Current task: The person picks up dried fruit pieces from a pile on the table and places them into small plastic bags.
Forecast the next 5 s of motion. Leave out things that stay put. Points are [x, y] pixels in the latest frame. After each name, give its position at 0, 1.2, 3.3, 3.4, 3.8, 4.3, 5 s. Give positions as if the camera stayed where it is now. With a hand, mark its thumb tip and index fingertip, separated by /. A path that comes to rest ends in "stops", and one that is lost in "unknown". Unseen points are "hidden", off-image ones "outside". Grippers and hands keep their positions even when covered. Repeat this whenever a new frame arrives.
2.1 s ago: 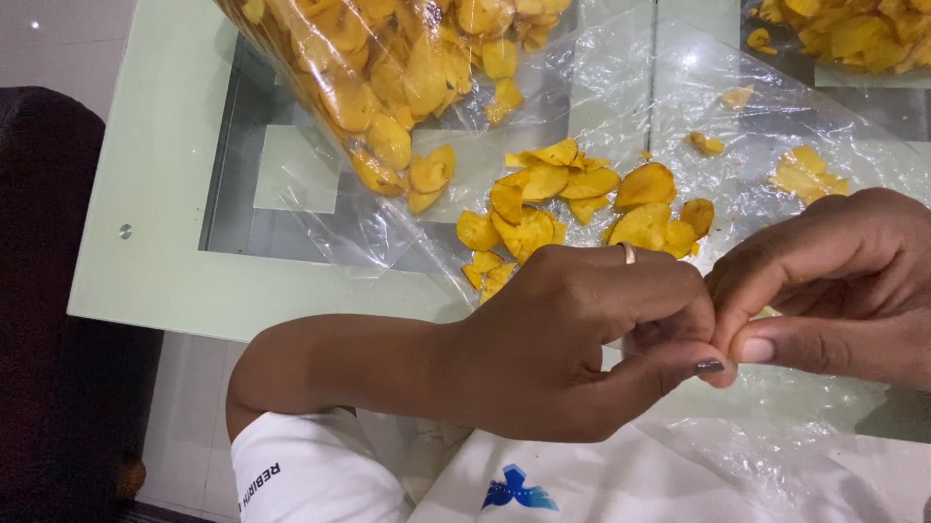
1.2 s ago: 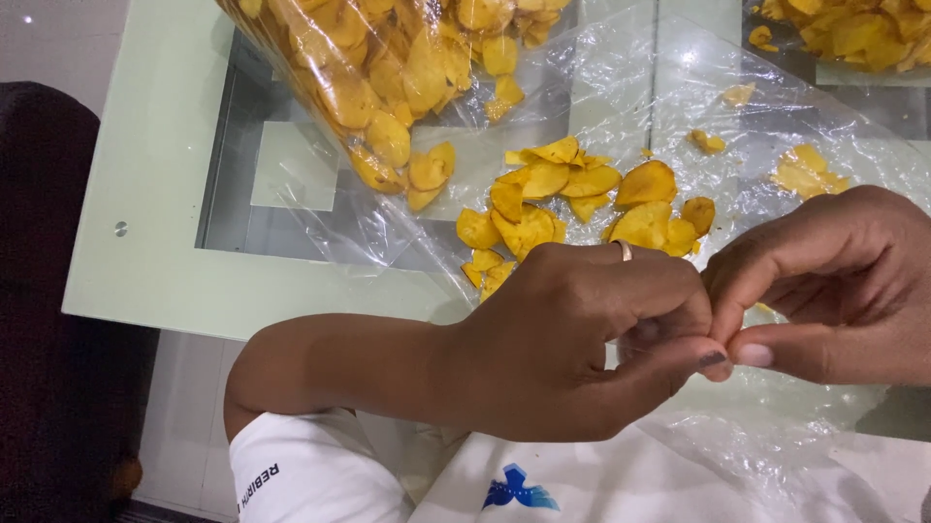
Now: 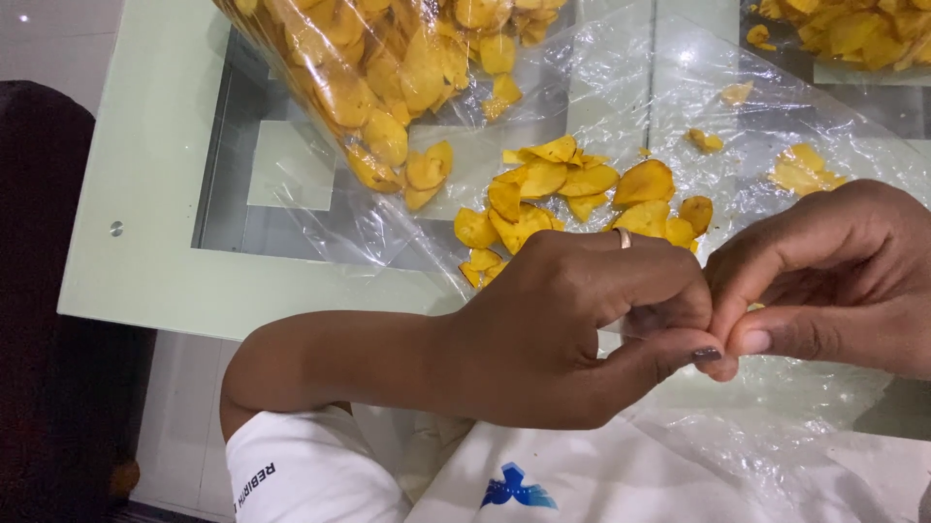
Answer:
small clear plastic bag: [735, 389] [670, 225] [667, 299] [669, 197] [689, 168] [705, 193] [679, 214]
left hand: [711, 348]/[692, 354] [633, 128]/[628, 186] [636, 84]/[618, 159] [654, 94]/[627, 164] [631, 73]/[638, 163] [662, 180]/[686, 135] [642, 175]/[659, 170]
right hand: [734, 343]/[707, 353] [666, 185]/[699, 209] [621, 204]/[612, 195] [655, 138]/[668, 130] [691, 32]/[680, 19] [771, 20]/[739, 20] [687, 154]/[683, 149]

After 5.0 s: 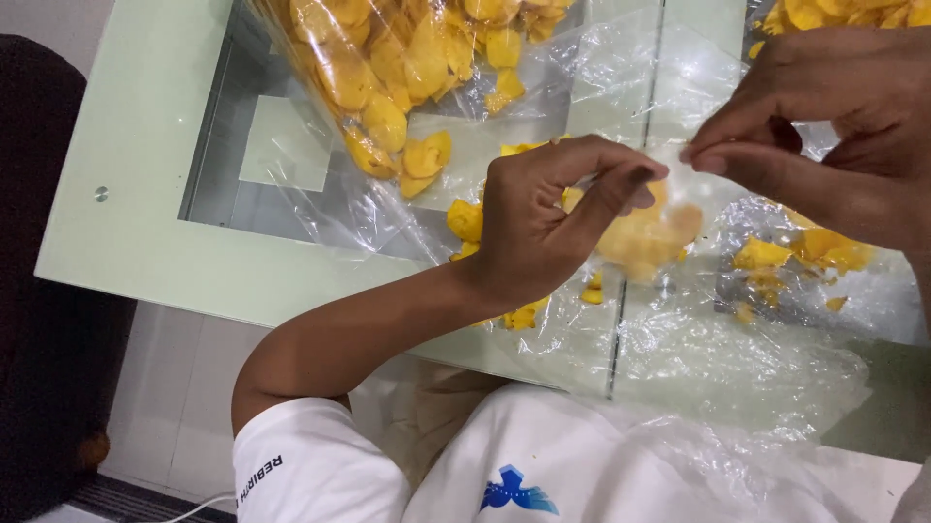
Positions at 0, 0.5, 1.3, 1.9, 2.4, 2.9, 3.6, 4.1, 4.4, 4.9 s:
small clear plastic bag: [673, 218] [673, 227] [687, 270] [686, 284] [685, 287] [685, 288] [685, 290] [690, 291] [683, 310] [678, 312]
left hand: [641, 175]/[658, 172] [645, 187]/[658, 183] [678, 232]/[684, 222] [688, 243]/[688, 228] [681, 240]/[682, 228] [686, 240]/[678, 234] [690, 243]/[685, 232] [689, 244]/[677, 241] [678, 247]/[660, 252] [678, 261]/[662, 258]
right hand: [686, 159]/[682, 155] [688, 194]/[685, 171] [689, 224]/[688, 195] [688, 230]/[678, 208] [700, 231]/[679, 206] [688, 227]/[677, 204] [696, 231]/[681, 216] [700, 228]/[677, 211] [673, 296]/[672, 249] [675, 278]/[664, 251]

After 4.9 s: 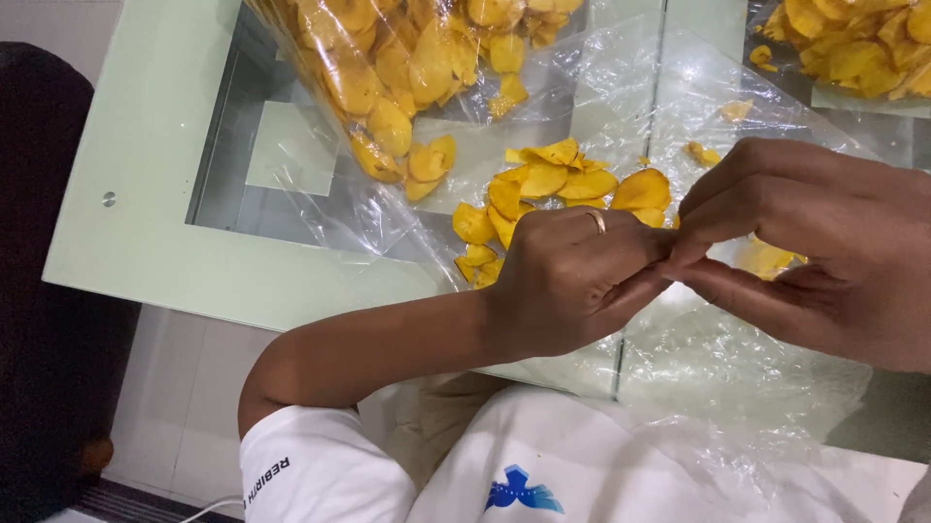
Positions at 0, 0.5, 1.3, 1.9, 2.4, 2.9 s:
small clear plastic bag: [681, 312] [686, 315] [698, 284] [713, 286] [713, 282] [716, 290]
left hand: [680, 262]/[664, 259] [678, 258]/[669, 259] [678, 234]/[663, 228] [677, 211]/[671, 203] [677, 212]/[665, 216] [672, 210]/[671, 221]
right hand: [677, 278]/[666, 252] [681, 272]/[666, 254] [713, 265]/[713, 187] [753, 238]/[723, 224] [751, 241]/[723, 228] [753, 263]/[721, 242]

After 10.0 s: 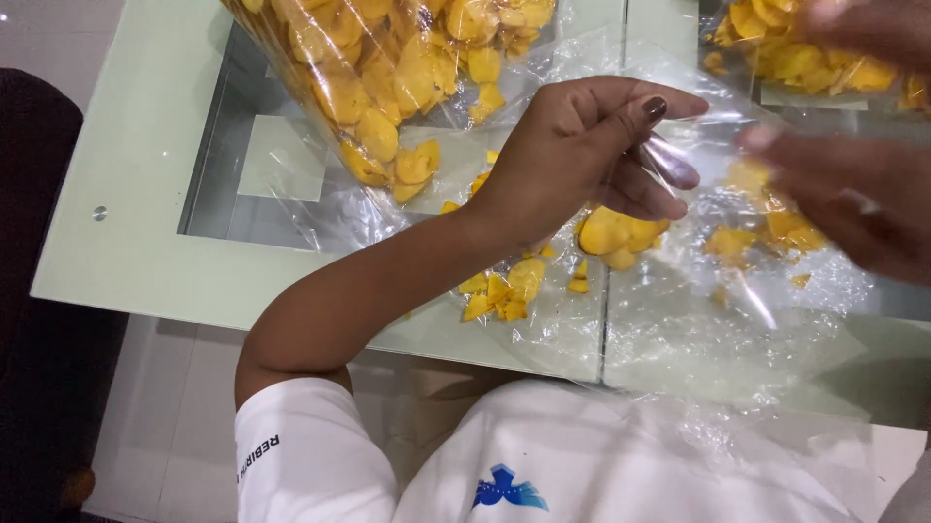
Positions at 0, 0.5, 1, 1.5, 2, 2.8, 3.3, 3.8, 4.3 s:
small clear plastic bag: [706, 211] [687, 152] [672, 213] [737, 165] [730, 185] [698, 270] [690, 274] [691, 249] [753, 253]
left hand: [661, 107]/[700, 112] [632, 146]/[702, 16] [709, 176]/[743, 104] [682, 166]/[687, 151] [679, 150]/[730, 140] [689, 130]/[661, 180] [656, 143]/[646, 198] [651, 166]/[632, 214] [766, 233]/[755, 181]
right hand: [793, 178]/[772, 125] [743, 143]/[717, 154] [709, 178]/[694, 195] [812, 148]/[799, 133] [813, 157]/[808, 145] [663, 204]/[696, 192] [689, 150]/[698, 168] [677, 152]/[723, 184] [862, 172]/[817, 242]

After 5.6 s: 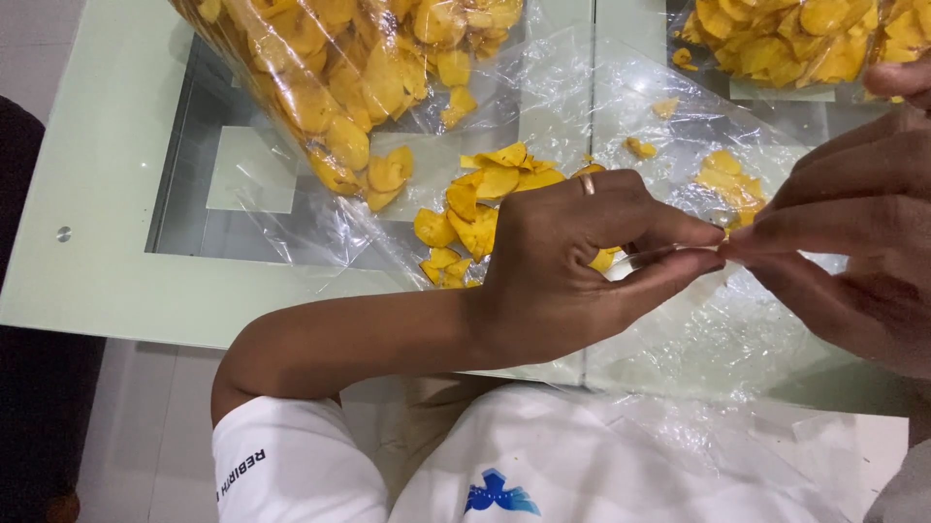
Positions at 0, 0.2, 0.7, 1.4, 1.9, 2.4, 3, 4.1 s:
small clear plastic bag: [713, 298] [712, 298] [711, 302] [723, 300] [727, 328] [724, 336] [724, 339] [738, 305]
left hand: [716, 256]/[707, 239] [717, 261]/[707, 239] [721, 265]/[707, 242] [713, 256]/[720, 245] [720, 287]/[714, 279] [718, 311]/[711, 303] [717, 310]/[709, 306] [735, 239]/[764, 242]
right hand: [733, 238]/[736, 230] [730, 237]/[729, 240] [738, 264]/[732, 251] [774, 247]/[764, 233] [737, 271]/[718, 271] [723, 275]/[712, 292] [719, 284]/[713, 293] [728, 267]/[729, 216]

